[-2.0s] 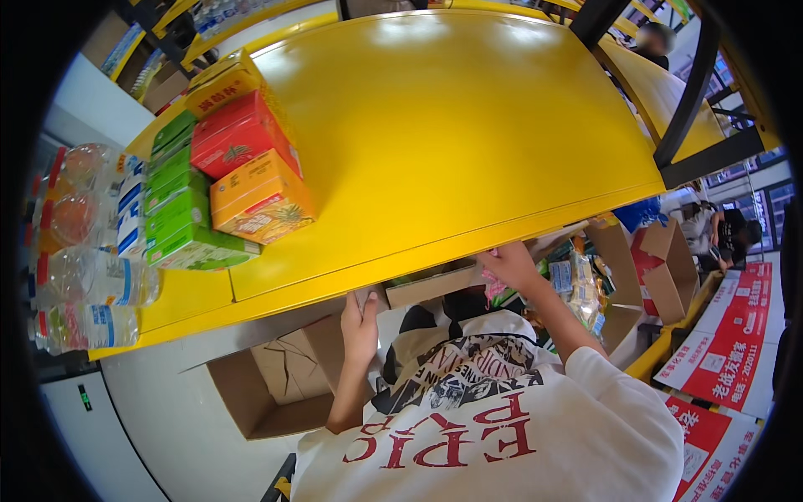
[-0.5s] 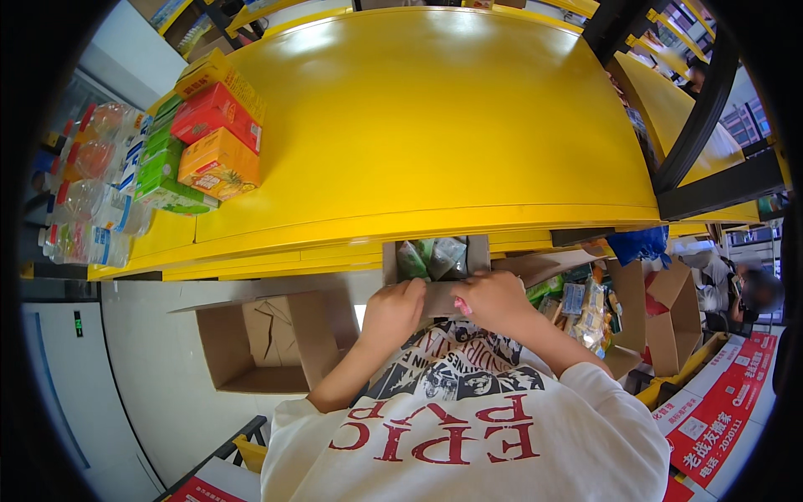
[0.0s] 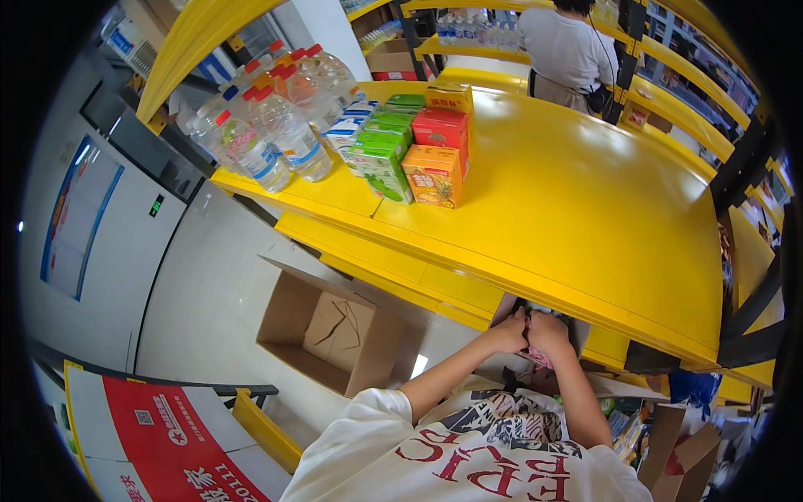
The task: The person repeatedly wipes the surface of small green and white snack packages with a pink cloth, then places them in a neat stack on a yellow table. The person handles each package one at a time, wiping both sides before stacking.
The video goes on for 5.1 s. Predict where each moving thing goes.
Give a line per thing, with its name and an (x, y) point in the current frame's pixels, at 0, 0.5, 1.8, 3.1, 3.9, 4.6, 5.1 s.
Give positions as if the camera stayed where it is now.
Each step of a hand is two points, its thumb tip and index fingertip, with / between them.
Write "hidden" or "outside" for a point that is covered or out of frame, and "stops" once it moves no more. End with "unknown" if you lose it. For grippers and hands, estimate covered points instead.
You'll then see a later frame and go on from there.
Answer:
pink and white cloth: (537, 355) (551, 359) (555, 345) (551, 292) (488, 306) (448, 330) (590, 325)
green and white snack package: hidden (536, 328) (518, 320) (518, 320) (446, 332) (499, 298) (460, 292)
left hand: (524, 341)/(524, 315) (524, 334)/(528, 307) (505, 297)/(533, 293) (471, 276)/(531, 285) (475, 267)/(528, 262) (488, 263)/(534, 247) (449, 248)/(487, 229)
right hand: (531, 331)/(532, 322) (544, 335)/(550, 317) (555, 345)/(573, 318) (538, 340)/(563, 302) (464, 357)/(484, 294) (451, 374)/(445, 325) (602, 343)/(603, 320)

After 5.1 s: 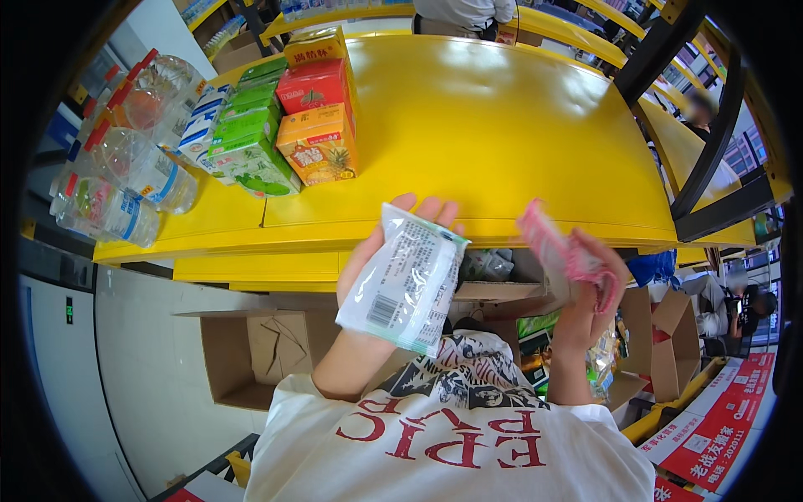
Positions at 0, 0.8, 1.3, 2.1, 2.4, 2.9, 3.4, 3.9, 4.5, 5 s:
pink and white cloth: (565, 257) (548, 309) (554, 297) (560, 304) (568, 305) (562, 299) (568, 304) (622, 256) (557, 230) (496, 132)
green and white snack package: (404, 279) (493, 264) (486, 254) (498, 268) (489, 273) (493, 233) (496, 227) (527, 232) (504, 153) (449, 64)
left hand: (370, 232)/(407, 192) (440, 283)/(434, 243) (418, 262)/(416, 257) (414, 287)/(424, 265) (420, 287)/(418, 261) (429, 245)/(423, 247) (428, 235)/(426, 240) (478, 286)/(464, 289) (502, 200)/(499, 152) (445, 92)/(428, 57)
right hand: (587, 272)/(576, 248) (528, 275)/(525, 253) (534, 259)/(543, 239) (549, 267)/(560, 260) (560, 275)/(560, 257) (546, 247)/(551, 250) (548, 250)/(552, 251) (586, 210)/(582, 213) (537, 192)/(534, 157) (471, 91)/(467, 67)

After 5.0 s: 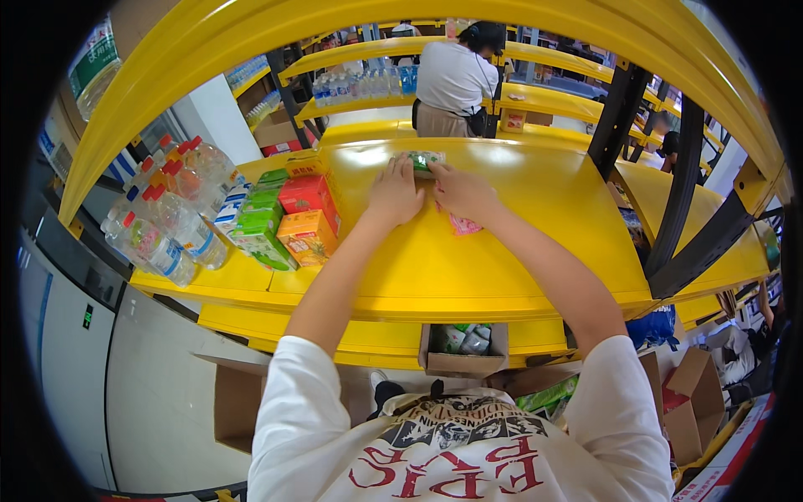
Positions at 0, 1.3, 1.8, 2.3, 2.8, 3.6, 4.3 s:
pink and white cloth: (462, 222) (734, 343) hidden (656, 399) (495, 381) (485, 353) (514, 364)
right hand: (438, 188)/(436, 166) (610, 201)/(617, 152) (714, 258)/(738, 187) unknown

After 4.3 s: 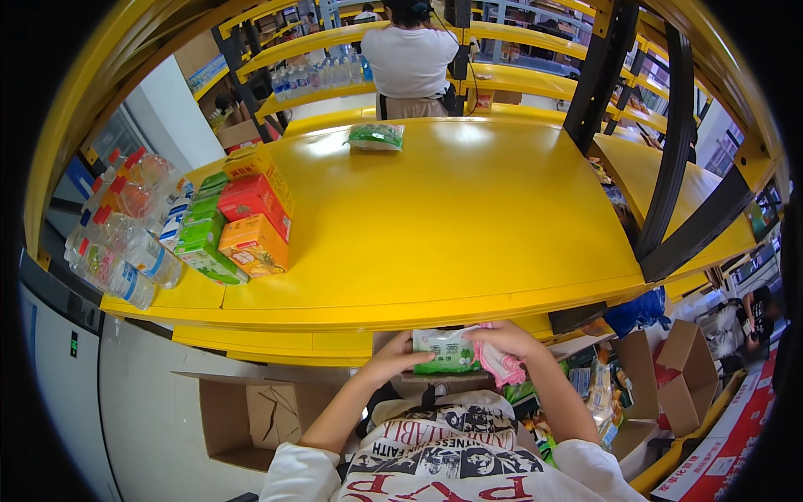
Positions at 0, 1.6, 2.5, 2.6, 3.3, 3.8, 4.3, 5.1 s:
pink and white cloth: (499, 361) (524, 353) (437, 366) (447, 351) (408, 408) (407, 383) (520, 311) (519, 361)
green and white snack package: (444, 351) (438, 384) (485, 317) (488, 309) (434, 331) (417, 324) (368, 354) (448, 335)
left hand: (432, 352)/(433, 338) (421, 378)/(432, 359) (403, 322)/(447, 298) (400, 327)/(444, 300) (375, 309)/(440, 265) (379, 290)/(414, 246) (324, 336)/(348, 252) (395, 350)/(372, 311)
right hand: (466, 335)/(461, 328) (531, 364)/(538, 318) (432, 402)/(412, 368) (436, 395)/(417, 358) (428, 420)/(404, 415) (433, 416)/(400, 382) (512, 345)/(518, 302) (502, 325)/(506, 320)

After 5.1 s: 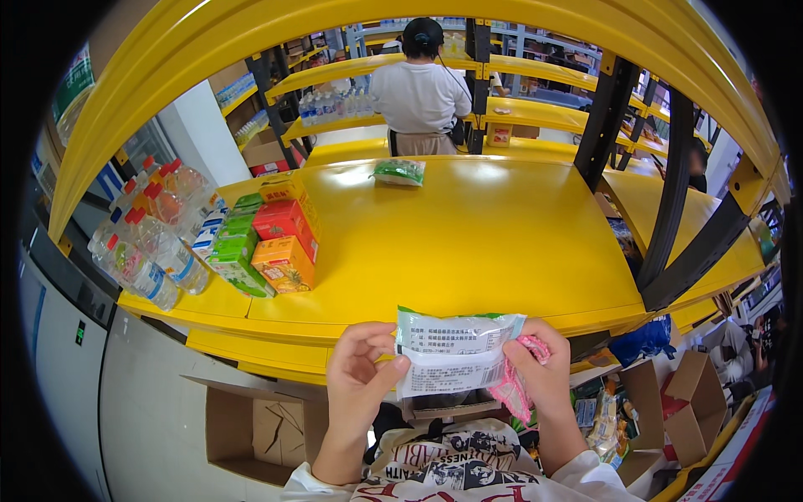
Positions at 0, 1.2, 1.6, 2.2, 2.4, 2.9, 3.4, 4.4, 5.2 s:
pink and white cloth: (517, 379) (534, 372) (534, 375) (519, 361) (520, 359) (523, 355) (520, 277) (439, 194) (524, 302)
green and white snack package: (454, 353) (461, 347) (452, 354) (448, 325) (446, 326) (449, 337) (444, 239) (395, 168) (396, 165)
left hand: (406, 362)/(389, 328) (405, 363)/(400, 339) (388, 356)/(388, 338) (397, 344)/(393, 345) (391, 340)/(390, 343) (400, 369)/(394, 370) (395, 246)/(389, 250) (366, 168)/(363, 174) (417, 301)/(424, 296)
right hand: (503, 346)/(507, 342) (517, 353)/(520, 332) (517, 365)/(507, 344) (497, 323)/(500, 321) (497, 321)/(498, 318) (500, 312)/(496, 311) (492, 240)/(494, 248) (418, 166)/(427, 170) (497, 275)/(489, 272)

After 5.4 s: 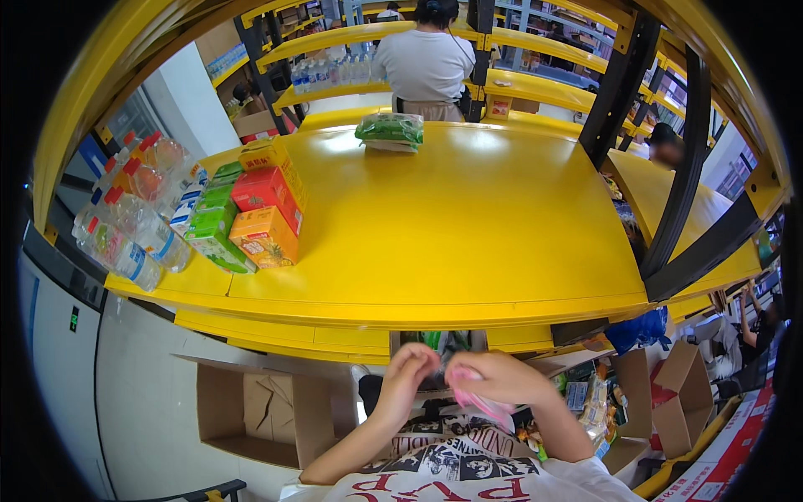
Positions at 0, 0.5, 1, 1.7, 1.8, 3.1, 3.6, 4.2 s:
pink and white cloth: (477, 395) (453, 362) (496, 390) (467, 339) (450, 350) (394, 393) (374, 423) (477, 417)
green and white snack package: hidden (429, 344) (443, 363) (427, 385) (462, 302) (436, 354) (419, 353) (358, 369)
left hand: (422, 356)/(429, 354) (431, 329)/(434, 332) (433, 370)/(438, 357) (409, 354)/(450, 329) (400, 343)/(439, 325) (371, 324)/(441, 286) (362, 309)/(424, 266) (290, 354)/(319, 264)
right hand: (456, 386)/(454, 381) (432, 311)/(427, 300) (472, 369)/(472, 361) (443, 388)/(441, 347) (428, 406)/(417, 369) (408, 433)/(383, 415) (410, 440)/(378, 409) (473, 381)/(457, 367)

